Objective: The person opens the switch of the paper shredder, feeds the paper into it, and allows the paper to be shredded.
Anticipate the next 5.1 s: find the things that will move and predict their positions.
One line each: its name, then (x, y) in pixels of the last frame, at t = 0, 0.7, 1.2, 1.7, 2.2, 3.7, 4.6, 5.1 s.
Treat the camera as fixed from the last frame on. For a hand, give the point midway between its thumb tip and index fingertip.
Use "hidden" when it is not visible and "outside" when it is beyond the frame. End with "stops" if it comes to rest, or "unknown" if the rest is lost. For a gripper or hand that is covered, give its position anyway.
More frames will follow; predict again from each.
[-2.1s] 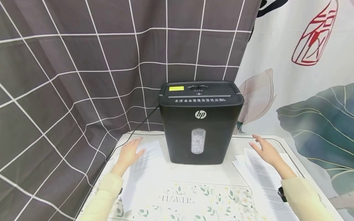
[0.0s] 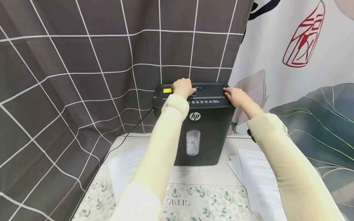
left hand: (194, 87) (194, 85) (191, 86) (189, 87) (193, 85) (177, 92) (174, 98) (173, 124)
right hand: (228, 90) (228, 90) (229, 90) (229, 90) (229, 90) (233, 89) (233, 96) (236, 128)

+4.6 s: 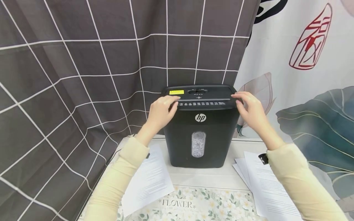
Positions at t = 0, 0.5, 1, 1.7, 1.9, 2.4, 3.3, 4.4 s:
left hand: (180, 99) (180, 125) (165, 157) (145, 178) (141, 182) (127, 182) (128, 177) (132, 185)
right hand: (239, 98) (243, 130) (234, 146) (194, 167) (189, 169) (176, 175) (174, 168) (168, 174)

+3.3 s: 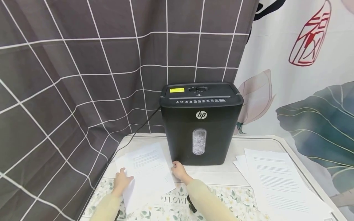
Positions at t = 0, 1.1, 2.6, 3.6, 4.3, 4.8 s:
printed white paper sheet: (147, 174) (147, 172) (140, 159) (133, 138) (151, 100) (176, 71)
left hand: (129, 175) (134, 182) (122, 157) (112, 142) (122, 98) (149, 66)
right hand: (175, 166) (169, 172) (167, 154) (165, 138) (189, 94) (213, 79)

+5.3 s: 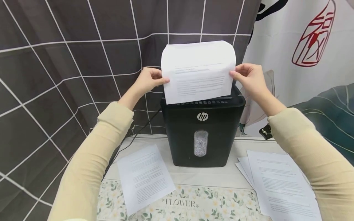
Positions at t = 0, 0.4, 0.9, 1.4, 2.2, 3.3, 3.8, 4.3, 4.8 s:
printed white paper sheet: (198, 71) (199, 66) (201, 64) (201, 66) (202, 69) (203, 77) (202, 82) (203, 86) (203, 92)
left hand: (169, 78) (170, 78) (174, 81) (175, 87) (177, 95) (177, 91) stops
right hand: (232, 72) (234, 75) (235, 80) (234, 86) (233, 93) (234, 86) (235, 86) stops

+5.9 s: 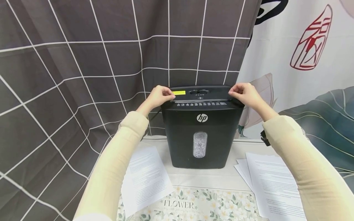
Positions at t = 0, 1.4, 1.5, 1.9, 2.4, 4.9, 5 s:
left hand: (176, 96) (164, 117) (162, 121) (155, 140) (143, 166) unknown
right hand: (233, 93) (217, 119) (213, 124) (199, 143) (185, 163) (169, 178) (169, 178)

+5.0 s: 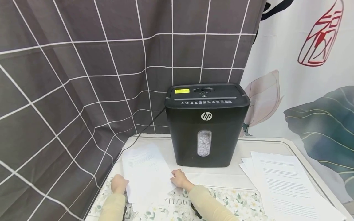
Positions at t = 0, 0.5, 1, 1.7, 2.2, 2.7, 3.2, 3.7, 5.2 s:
printed white paper sheet: (148, 175) (151, 174) (152, 176) (152, 174) (151, 168) (148, 151) (144, 135) (154, 105) (203, 65)
left hand: (127, 184) (132, 184) (134, 185) (134, 186) (130, 175) (125, 160) (116, 145) (120, 113) (177, 83)
right hand: (173, 176) (174, 177) (176, 175) (172, 168) (173, 155) (177, 148) (179, 129) (194, 97) (238, 81)

